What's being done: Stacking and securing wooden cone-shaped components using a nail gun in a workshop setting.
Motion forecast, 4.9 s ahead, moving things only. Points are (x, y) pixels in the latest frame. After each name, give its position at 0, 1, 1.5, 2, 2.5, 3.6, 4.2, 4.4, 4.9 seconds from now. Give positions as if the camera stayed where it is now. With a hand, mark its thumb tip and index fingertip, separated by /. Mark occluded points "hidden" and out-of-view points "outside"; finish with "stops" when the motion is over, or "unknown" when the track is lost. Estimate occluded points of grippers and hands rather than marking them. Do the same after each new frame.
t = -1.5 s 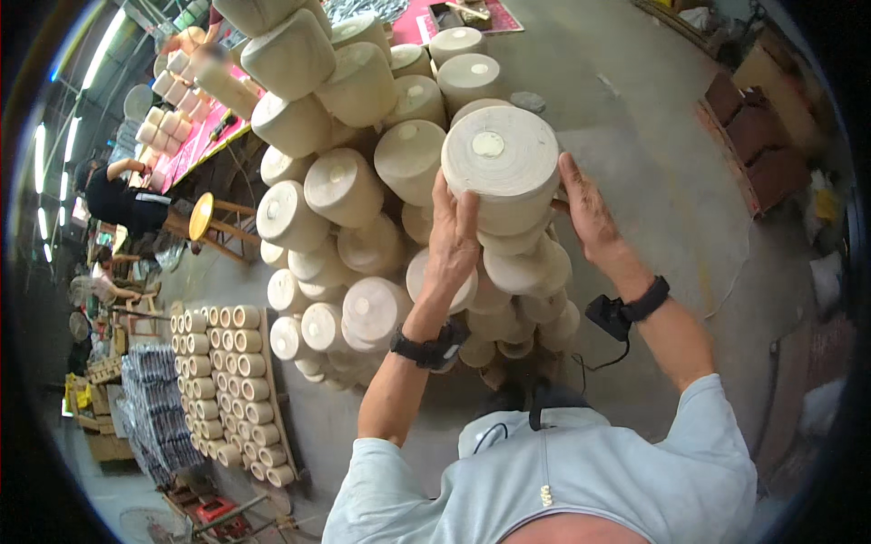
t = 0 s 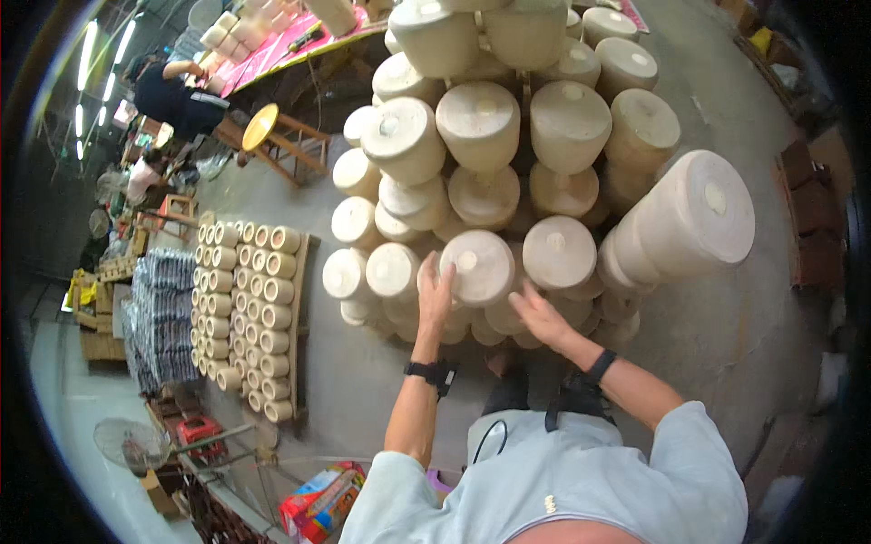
pale wooden cylinder: (476, 268) hidden (818, 215) (689, 159) (734, 162) (186, 336) (136, 275) (141, 229) (184, 110)
stack of wooden cylinders: (667, 228) (667, 228) (667, 228) (650, 235) (680, 236) (266, 385) (184, 287) (189, 255) (223, 156)
left hand: (452, 267)/(434, 254) (785, 167)/(721, 107) (758, 158)/(695, 119) (601, 235)/(603, 237) (623, 240)/(633, 240) (276, 394)/(287, 378) (207, 318)/(215, 311) (204, 276)/(212, 270) (228, 165)/(244, 165)
right hand: (514, 296)/(524, 282) (826, 214)/(787, 172) (826, 231)/(785, 173) (672, 254)/(657, 246) unknown

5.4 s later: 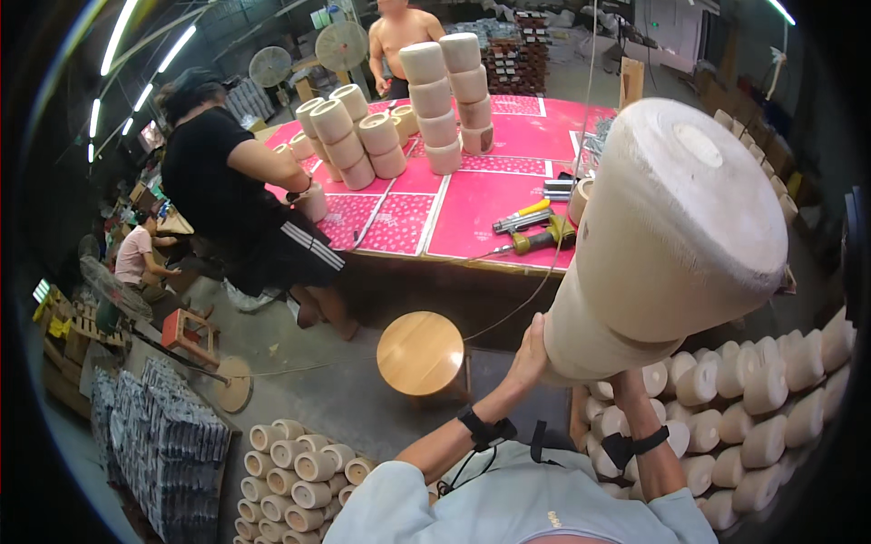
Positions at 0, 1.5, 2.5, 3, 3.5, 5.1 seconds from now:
pale wooden cylinder: (685, 218) (477, 60) (461, 58) stops
stack of wooden cylinders: (615, 320) (489, 114) (470, 108) stops
left hand: (541, 315)/(554, 318) (467, 148)/(475, 154) (442, 224)/(434, 223) (418, 246)/(418, 249) (408, 229)/(408, 235) (297, 131)/(290, 130)
right hand: (613, 353)/(613, 340) (512, 142)/(509, 150) (494, 161)/(499, 167) (501, 171)/(513, 174) (487, 238)/(506, 219) (490, 239)/(506, 218)

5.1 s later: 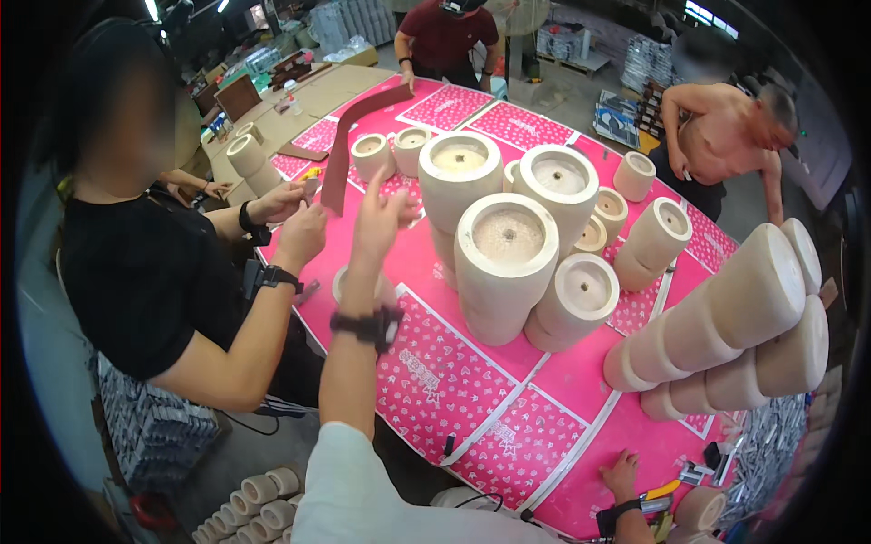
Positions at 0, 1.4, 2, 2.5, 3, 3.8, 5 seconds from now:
left hand: (408, 199)/(392, 175) (386, 177)/(381, 175) (466, 433)/(468, 416) (463, 435)/(465, 417) (453, 430)/(454, 413) (458, 458)/(458, 449) outside
right hand: (601, 472)/(632, 450) (603, 475)/(634, 453) (596, 465)/(625, 448) (592, 467)/(619, 449) (592, 464)/(605, 458) (732, 434)/(735, 430) outside

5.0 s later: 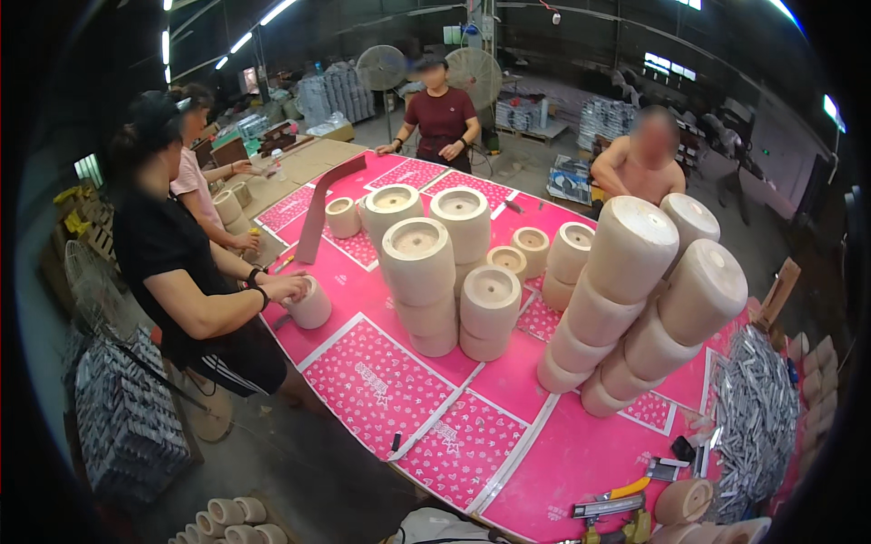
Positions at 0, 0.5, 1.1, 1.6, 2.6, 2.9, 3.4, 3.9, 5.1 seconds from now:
left hand: outside outside (387, 516)/(391, 518) (444, 471)/(450, 470) (549, 474)/(547, 460) (559, 411)/(544, 371) (576, 382)/(563, 344) (573, 379)/(561, 337) (490, 479)/(495, 461)
right hand: (591, 543)/(587, 543) outside outside outside outside (630, 455)/(635, 443) (613, 411)/(625, 401) (613, 411)/(625, 408) (549, 486)/(568, 462)

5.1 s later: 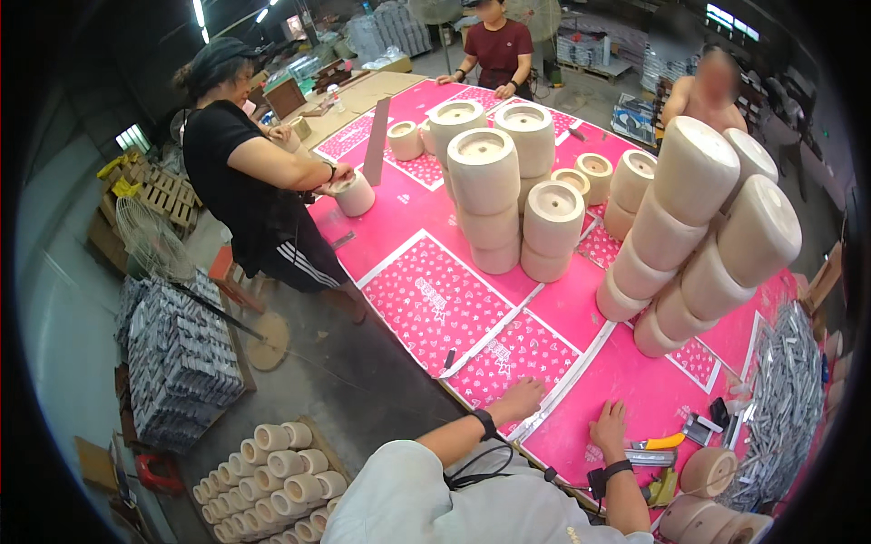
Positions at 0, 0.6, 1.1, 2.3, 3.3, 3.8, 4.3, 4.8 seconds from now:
left hand: (536, 407)/(544, 388) (432, 217)/(409, 186) (424, 231)/(424, 230) (486, 365)/(476, 372) (515, 374)/(513, 372) (580, 465)/(575, 461) outside outside
right hand: (590, 424)/(612, 400) (591, 425)/(615, 405) (590, 425)/(616, 406) (586, 428)/(614, 409) (600, 431)/(608, 419) (632, 542)/(631, 535) outside outside

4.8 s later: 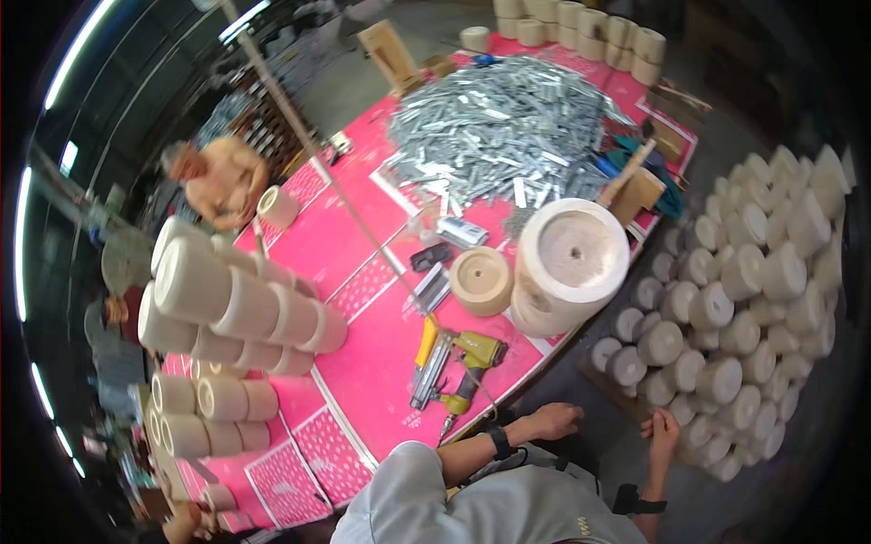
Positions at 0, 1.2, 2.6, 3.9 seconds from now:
left hand: (574, 431)/(580, 418) (485, 414)/(490, 416) (836, 184)/(822, 142) (824, 137)/(818, 136)
right hand: (660, 412)/(654, 409) (602, 394)/(595, 393) unknown

